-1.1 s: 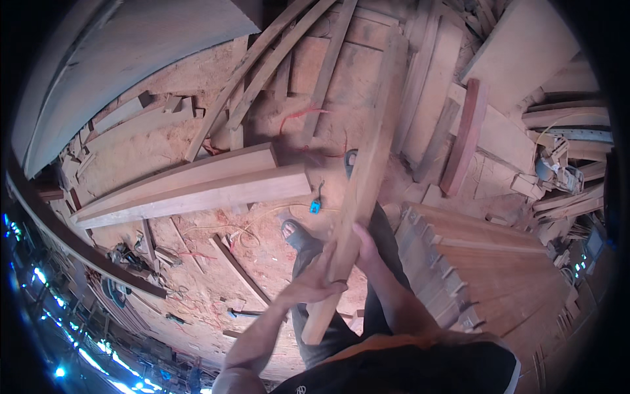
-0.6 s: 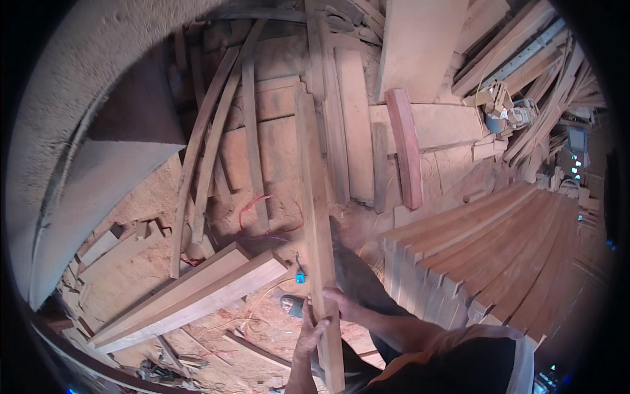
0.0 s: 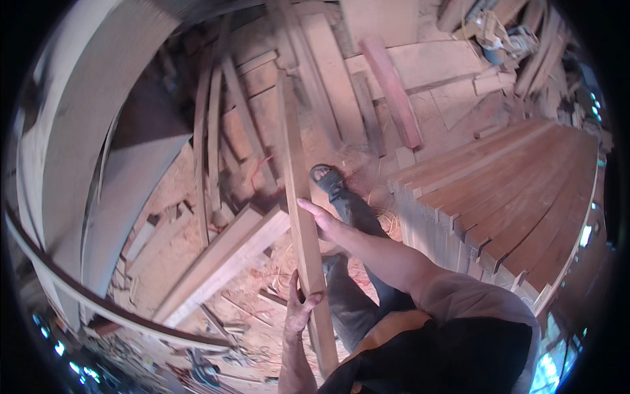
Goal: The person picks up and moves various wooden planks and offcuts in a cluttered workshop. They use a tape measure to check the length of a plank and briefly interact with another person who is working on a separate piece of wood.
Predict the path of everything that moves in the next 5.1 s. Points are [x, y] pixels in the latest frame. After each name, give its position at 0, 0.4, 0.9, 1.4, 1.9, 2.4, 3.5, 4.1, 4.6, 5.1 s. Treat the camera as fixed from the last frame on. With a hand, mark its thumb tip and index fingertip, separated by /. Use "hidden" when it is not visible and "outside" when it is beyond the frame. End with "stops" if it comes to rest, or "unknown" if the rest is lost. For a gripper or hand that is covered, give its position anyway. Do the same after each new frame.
thick long wooden beam: [304, 227] [331, 321] [331, 322] [310, 337] [292, 391] outside outside outside outside outside
thin flat wooden slat: [276, 298] [276, 298] [308, 302] [296, 281] outside outside outside outside outside outside
left hand: [319, 298]/[296, 273] [346, 366]/[335, 341] [325, 320]/[320, 323] [324, 316]/[321, 315] outside outside outside outside outside outside
right hand: [300, 200]/[291, 208] [321, 299]/[319, 298] [331, 327]/[334, 319] [324, 351]/[329, 341] outside/[283, 388] outside outside outside outside outside

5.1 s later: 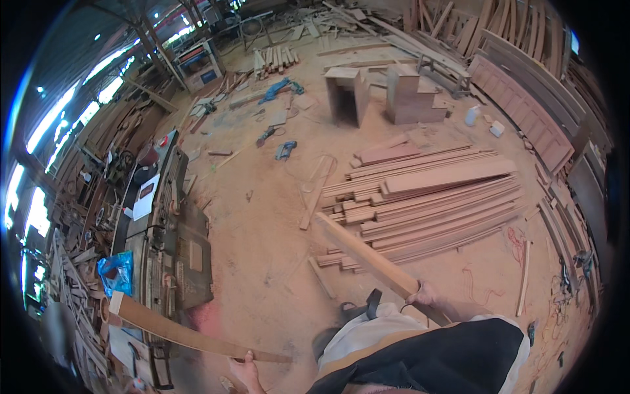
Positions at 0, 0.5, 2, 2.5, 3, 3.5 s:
thick long wooden beam: [386, 271] [301, 203] [227, 81] [224, 76] [219, 73] [229, 56]
thin flat wooden slat: [205, 343] [149, 234] [210, 96] [217, 83] [215, 76] [212, 57]
left hand: [250, 354]/[232, 349] [184, 246]/[178, 243] [212, 94]/[215, 98] [219, 80]/[222, 84] [216, 74]/[219, 77] [209, 58]/[209, 59]
right hand: [408, 305]/[415, 289] [312, 235]/[325, 224] [226, 85]/[235, 79] [223, 76]/[232, 75] [217, 72]/[224, 73] [227, 47]/[230, 47]

